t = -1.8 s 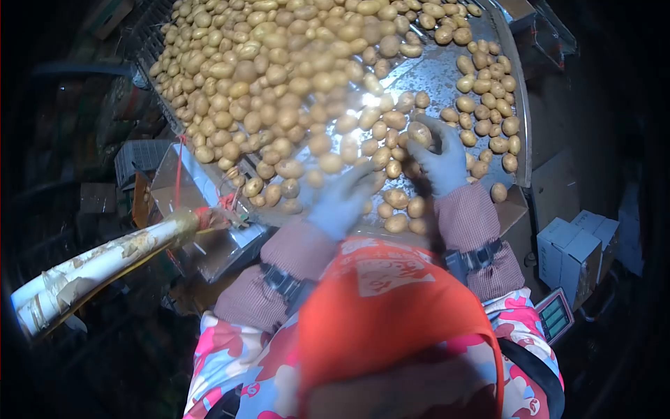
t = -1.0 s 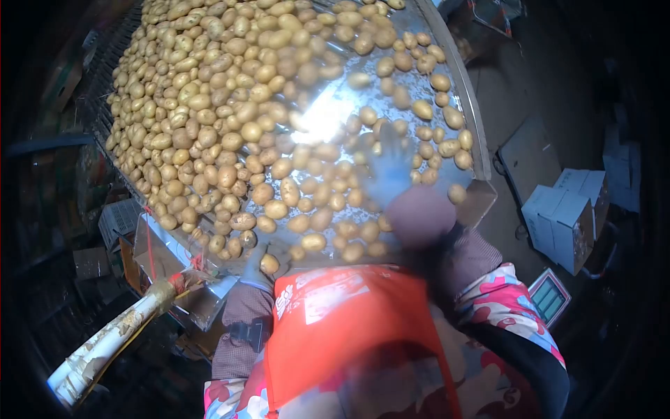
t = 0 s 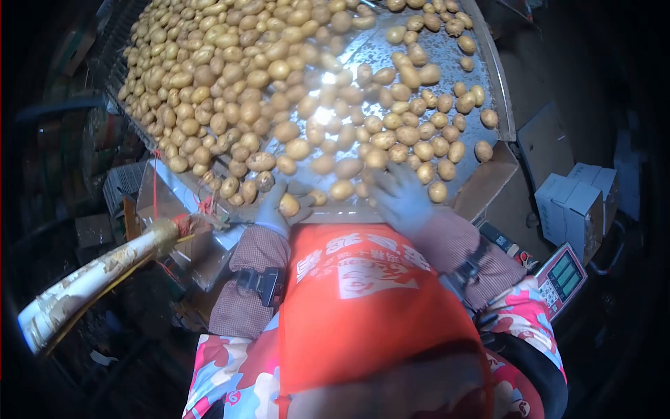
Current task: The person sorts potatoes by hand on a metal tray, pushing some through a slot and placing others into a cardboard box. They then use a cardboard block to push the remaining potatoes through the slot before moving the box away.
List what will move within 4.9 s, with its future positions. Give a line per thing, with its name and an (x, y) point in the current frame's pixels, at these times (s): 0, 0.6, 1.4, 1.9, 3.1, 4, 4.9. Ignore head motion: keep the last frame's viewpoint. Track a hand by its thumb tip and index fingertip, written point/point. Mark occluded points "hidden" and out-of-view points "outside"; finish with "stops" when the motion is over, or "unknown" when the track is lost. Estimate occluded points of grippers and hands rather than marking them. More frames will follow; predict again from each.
left hand: (279, 181)/(296, 184) (285, 195)/(298, 188) (158, 294)/(162, 285) (265, 218)/(290, 225) (269, 177)/(294, 184) (202, 243)/(219, 236) (271, 178)/(292, 182)
right hand: (381, 204)/(371, 188) (369, 181)/(359, 160) (319, 199)/(304, 187) (331, 151)/(323, 131) (457, 182)/(460, 156) (365, 148)/(353, 131) (418, 181)/(418, 158)

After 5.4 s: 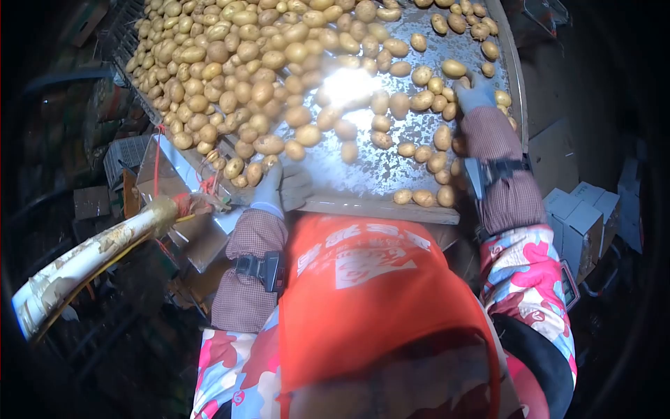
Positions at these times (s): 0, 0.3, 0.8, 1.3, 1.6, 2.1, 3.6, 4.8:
small yellow potato: (464, 83) (317, 190) hidden hidden hidden hidden hidden hidden
handful of yellow potatoes: hidden hidden hidden hidden hidden hidden (290, 185) (306, 218)
left hand: (276, 159)/(297, 169) (315, 176)/(325, 170) (187, 236)/(198, 230) (265, 131)/(247, 121) (343, 156)/(329, 136) (288, 93)/(276, 65) (293, 167)/(309, 170) (288, 195)/(307, 187)
right hand: (455, 79)/(465, 71) (353, 186)/(343, 161) (482, 180)/(489, 157) (365, 148)/(369, 113) (383, 26)/(384, 16) (379, 19)/(373, 6) (332, 76)/(339, 62) (343, 180)/(334, 165)

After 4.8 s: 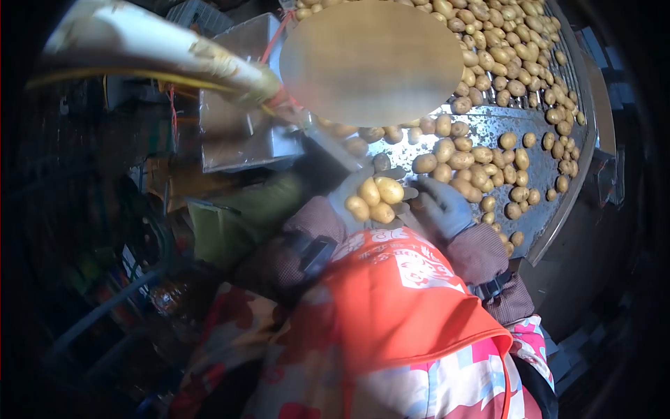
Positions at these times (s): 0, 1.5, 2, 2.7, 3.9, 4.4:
handful of yellow potatoes: (375, 199) (233, 172) (232, 128) hidden hidden hidden
left hand: (377, 169)/(393, 175) (214, 154)/(236, 145) (201, 125)/(219, 127) (379, 138)/(385, 155) (416, 165)/(415, 168) (472, 190)/(480, 181)
right hand: (428, 193)/(426, 176) (342, 155)/(336, 133) (354, 181)/(357, 149) (490, 236)/(509, 222) (483, 235)/(485, 214) (477, 232)/(485, 214)

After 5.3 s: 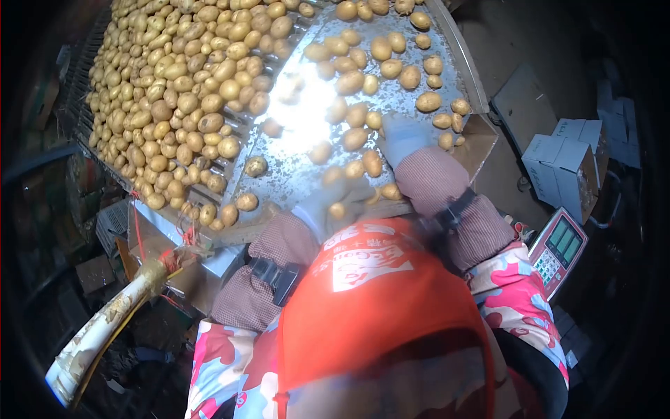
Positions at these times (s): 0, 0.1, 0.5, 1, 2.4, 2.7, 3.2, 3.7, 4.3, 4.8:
handful of small potatoes: (337, 211) (335, 211) (339, 197) (349, 197) (258, 295) (251, 348) hidden hidden hidden hidden
left hand: (347, 184)/(369, 185) (341, 177)/(367, 177) (331, 168)/(363, 161) (338, 167)/(369, 165) (239, 291)/(242, 275) (244, 356)/(242, 344) (234, 358)/(229, 353) (182, 325)/(183, 325) (240, 244)/(257, 237) (243, 203)/(261, 200)
right hand: (382, 137)/(384, 119) (377, 136)/(378, 119) (423, 81)/(427, 73) (361, 184)/(351, 166) (232, 138)/(220, 136) (238, 112)/(233, 105) (229, 344)/(224, 344) (225, 296)/(211, 293) (365, 191)/(361, 165) (350, 64)/(351, 40)

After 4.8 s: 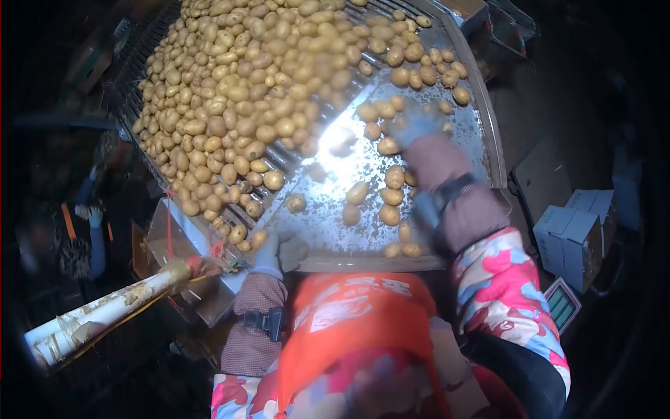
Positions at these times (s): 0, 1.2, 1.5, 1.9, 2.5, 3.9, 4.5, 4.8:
left hand: (276, 233)/(292, 234) (277, 229)/(291, 236) (275, 230)/(291, 233) (278, 231)/(295, 233) (281, 232)/(298, 230) (184, 293)/(192, 287) (259, 274)/(281, 273) (329, 252)/(350, 254)
right hand: (396, 130)/(400, 107) (407, 124)/(403, 105) (407, 103)/(412, 80) (406, 210)/(406, 186) (394, 143)/(399, 124) (374, 235)/(371, 216) (421, 195)/(422, 177) (412, 185)/(421, 168)

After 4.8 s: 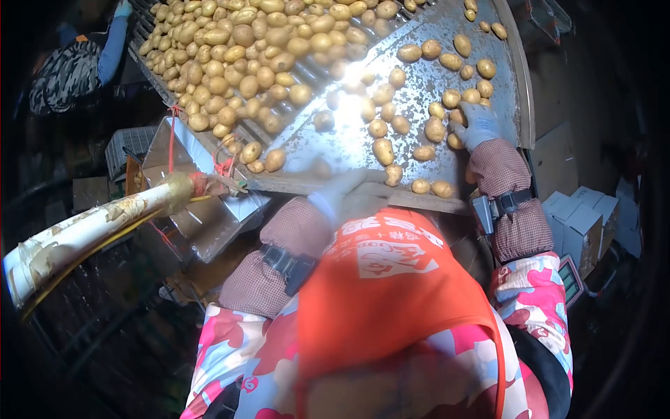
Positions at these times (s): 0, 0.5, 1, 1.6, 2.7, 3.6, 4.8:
oval yellow potato: (456, 117) (301, 206) hidden hidden hidden hidden hidden
left hand: (364, 171)/(383, 178) (300, 203)/(312, 194) (242, 210)/(246, 205) (441, 170)/(447, 142) (408, 173)/(409, 136) (370, 174)/(375, 164) (452, 151)/(457, 133)
right hand: (452, 121)/(461, 106) (422, 62)/(418, 38) (466, 137)/(468, 122) (469, 147)/(475, 122) (497, 192)/(508, 177) (441, 95)/(446, 70) (494, 174)/(505, 157)

